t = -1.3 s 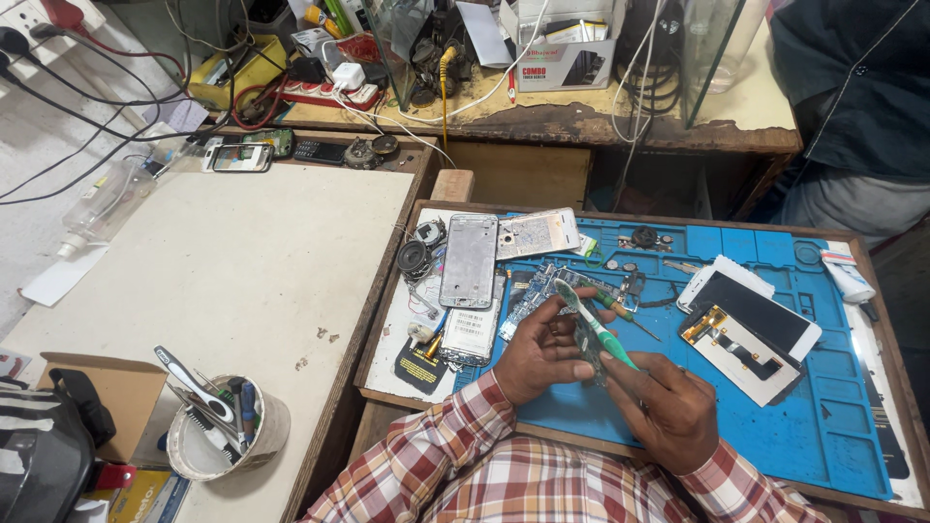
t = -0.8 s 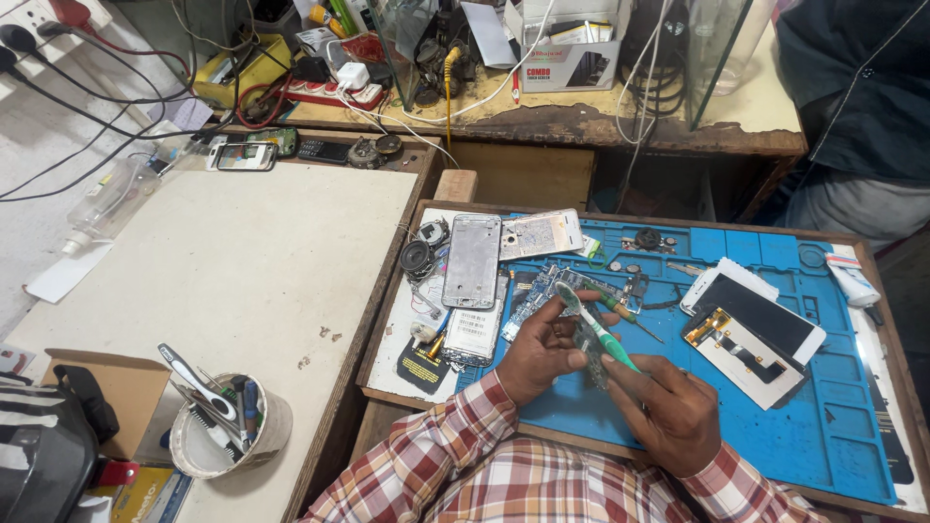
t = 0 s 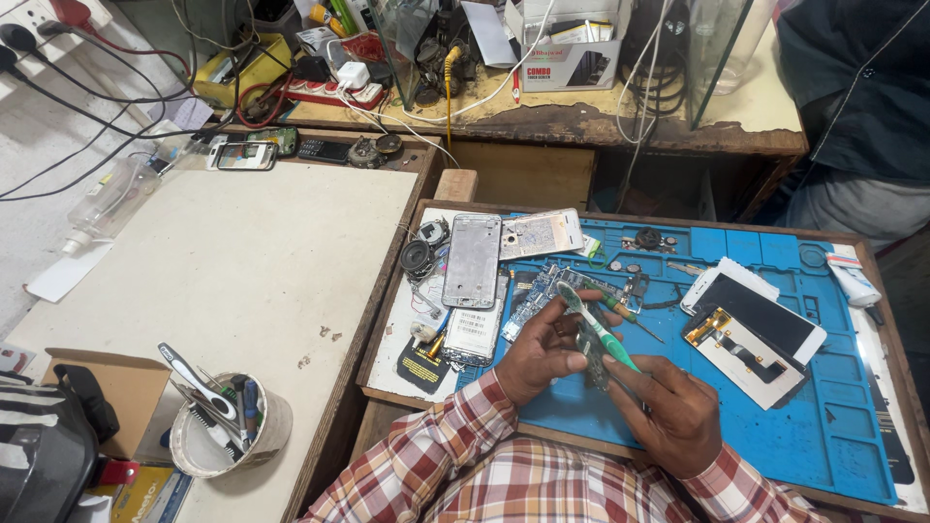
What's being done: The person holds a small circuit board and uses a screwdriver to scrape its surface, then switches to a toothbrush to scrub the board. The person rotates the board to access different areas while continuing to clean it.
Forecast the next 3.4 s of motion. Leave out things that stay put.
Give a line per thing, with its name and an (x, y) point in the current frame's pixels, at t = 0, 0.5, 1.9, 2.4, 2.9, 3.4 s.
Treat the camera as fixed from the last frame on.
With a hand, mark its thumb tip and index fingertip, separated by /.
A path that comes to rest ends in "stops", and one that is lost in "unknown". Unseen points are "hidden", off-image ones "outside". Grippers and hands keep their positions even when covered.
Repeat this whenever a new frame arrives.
small green circuit board: (591, 347) (589, 346) (555, 301) (556, 315) (544, 318) (554, 323)
left hand: (582, 361)/(597, 292) (591, 374)/(600, 292) (550, 324)/(557, 253) (533, 320)/(571, 262) (482, 279)/(568, 266) (500, 300)/(573, 267)
right hand: (611, 389)/(609, 358) (611, 389)/(610, 357) (631, 365)/(629, 324) (629, 364)/(625, 325) (628, 367)/(618, 336) (612, 379)/(602, 345)

